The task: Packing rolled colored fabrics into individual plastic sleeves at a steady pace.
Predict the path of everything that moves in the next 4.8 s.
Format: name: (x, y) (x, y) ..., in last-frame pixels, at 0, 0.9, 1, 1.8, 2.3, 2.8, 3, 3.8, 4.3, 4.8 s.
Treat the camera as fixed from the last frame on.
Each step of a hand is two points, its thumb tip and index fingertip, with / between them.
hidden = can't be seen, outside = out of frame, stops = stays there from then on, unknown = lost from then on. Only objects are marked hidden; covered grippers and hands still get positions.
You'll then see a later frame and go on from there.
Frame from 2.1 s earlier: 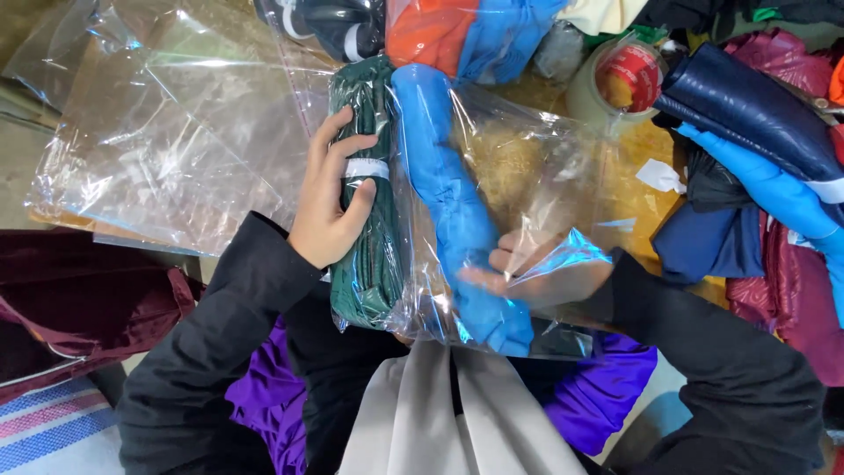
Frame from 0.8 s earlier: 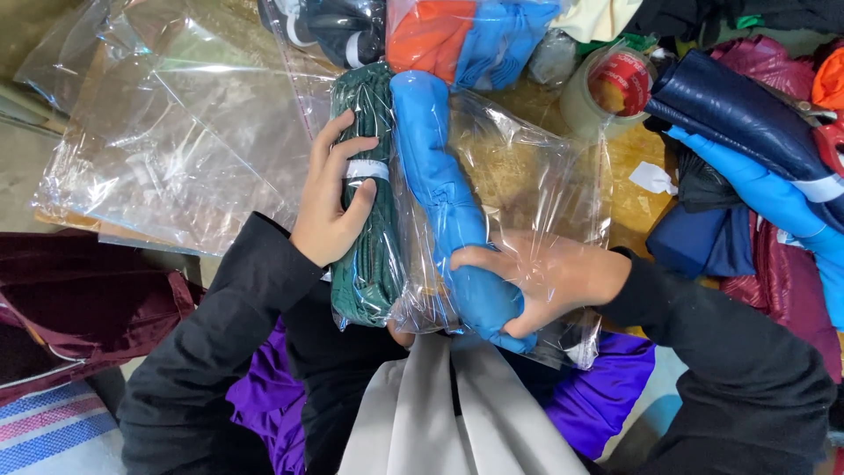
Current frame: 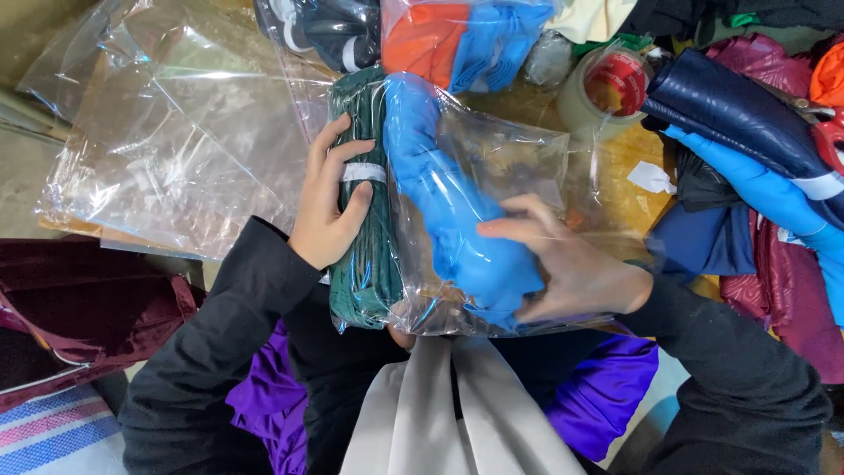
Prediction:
light blue rolled fabric: (448, 206) (424, 216) (425, 215) (423, 205) (419, 197) (419, 199) (420, 201) (416, 196) (421, 199) (421, 202)
left hand: (365, 177)/(374, 144) (368, 186)/(373, 145) (371, 188)/(374, 147) (370, 181)/(379, 147) (368, 180)/(379, 145) (370, 181)/(378, 146) (368, 180)/(377, 147) (443, 318)/(459, 241) stops
right hand: (510, 311)/(478, 222) (519, 330)/(419, 243) (499, 314)/(421, 242) (436, 250)/(424, 243) (432, 242)/(431, 243) (444, 267)/(425, 250) (460, 282)/(425, 261) (472, 290)/(437, 247) (452, 232)/(434, 193) (441, 164)/(420, 118)

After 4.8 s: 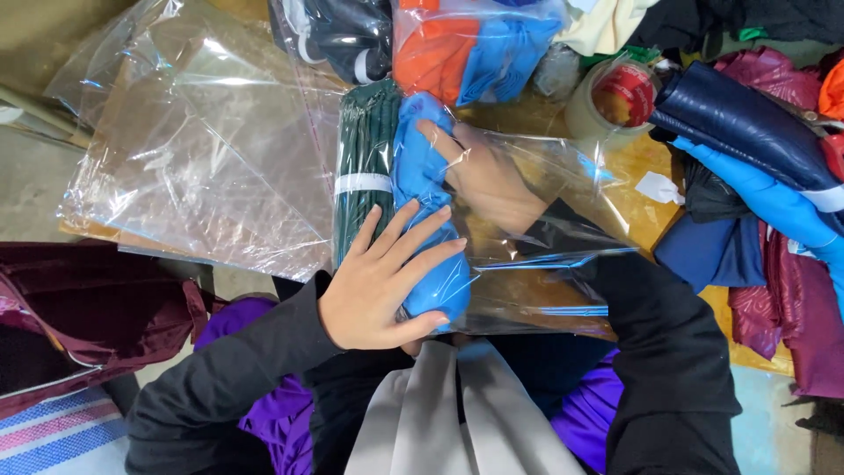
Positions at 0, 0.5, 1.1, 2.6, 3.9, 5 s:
light blue rolled fabric: (425, 206) (441, 206) (459, 207) (502, 217) (582, 260) (580, 235)
left hand: (444, 318)/(456, 242) (447, 332)/(463, 251) (453, 338)/(470, 255) (455, 335)/(473, 254) (452, 328)/(469, 259) (450, 327)/(467, 260)
right hand: (445, 168)/(424, 124) (478, 158)/(483, 110) (460, 144)/(473, 105) (549, 127)/(513, 127) (689, 241)/(700, 197) (690, 264)/(714, 247)

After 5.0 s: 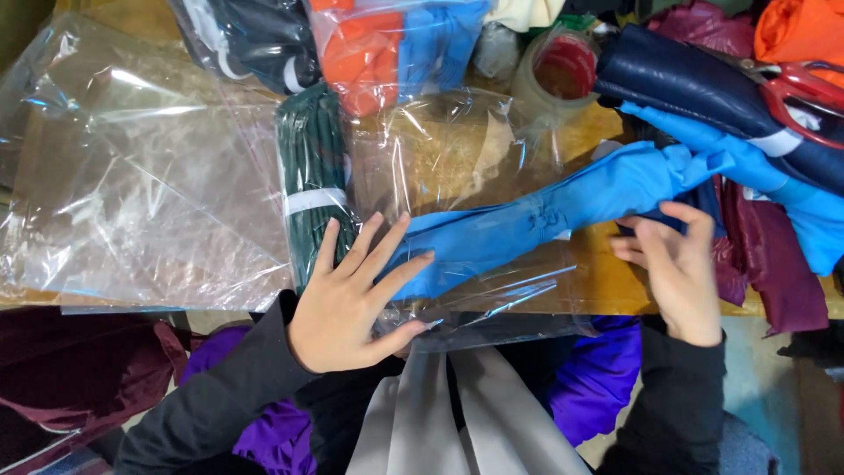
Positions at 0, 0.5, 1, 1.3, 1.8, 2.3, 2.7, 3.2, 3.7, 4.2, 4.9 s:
light blue rolled fabric: (543, 215) (571, 190) (560, 206) (561, 203) (557, 201) (532, 237) (533, 232) (535, 227) (539, 231) (536, 229) (538, 238)
left hand: (420, 325)/(428, 256) (482, 260)/(495, 184) (603, 160)/(596, 107) (622, 161)/(598, 118) (634, 146)/(607, 129) (653, 178)/(640, 155) (652, 173)/(634, 151) (639, 159)/(623, 89) (649, 160)/(644, 98) (640, 184)/(644, 74) (663, 193)/(662, 66)
right hand: (649, 230)/(670, 210) (631, 190)/(676, 173) (633, 166)/(679, 128) (663, 164)/(706, 124) (597, 173)/(679, 131) (575, 212)/(675, 123) (587, 198)/(673, 123) (600, 205)/(670, 143) (633, 159)/(693, 126) (624, 184)/(663, 141) (587, 246)/(688, 147)

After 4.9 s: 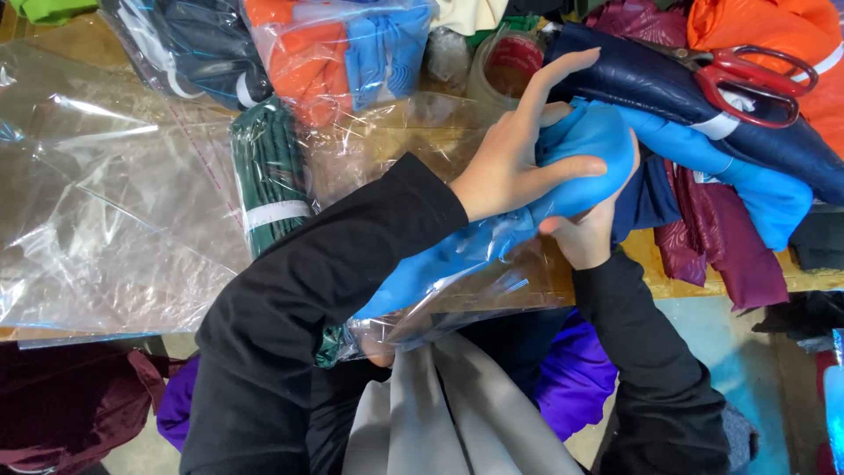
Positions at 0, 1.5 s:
light blue rolled fabric: (493, 232) (489, 268)
left hand: (602, 176)/(581, 56) (492, 92)/(490, 92)
right hand: (541, 235)/(622, 130) (560, 215)/(563, 154)

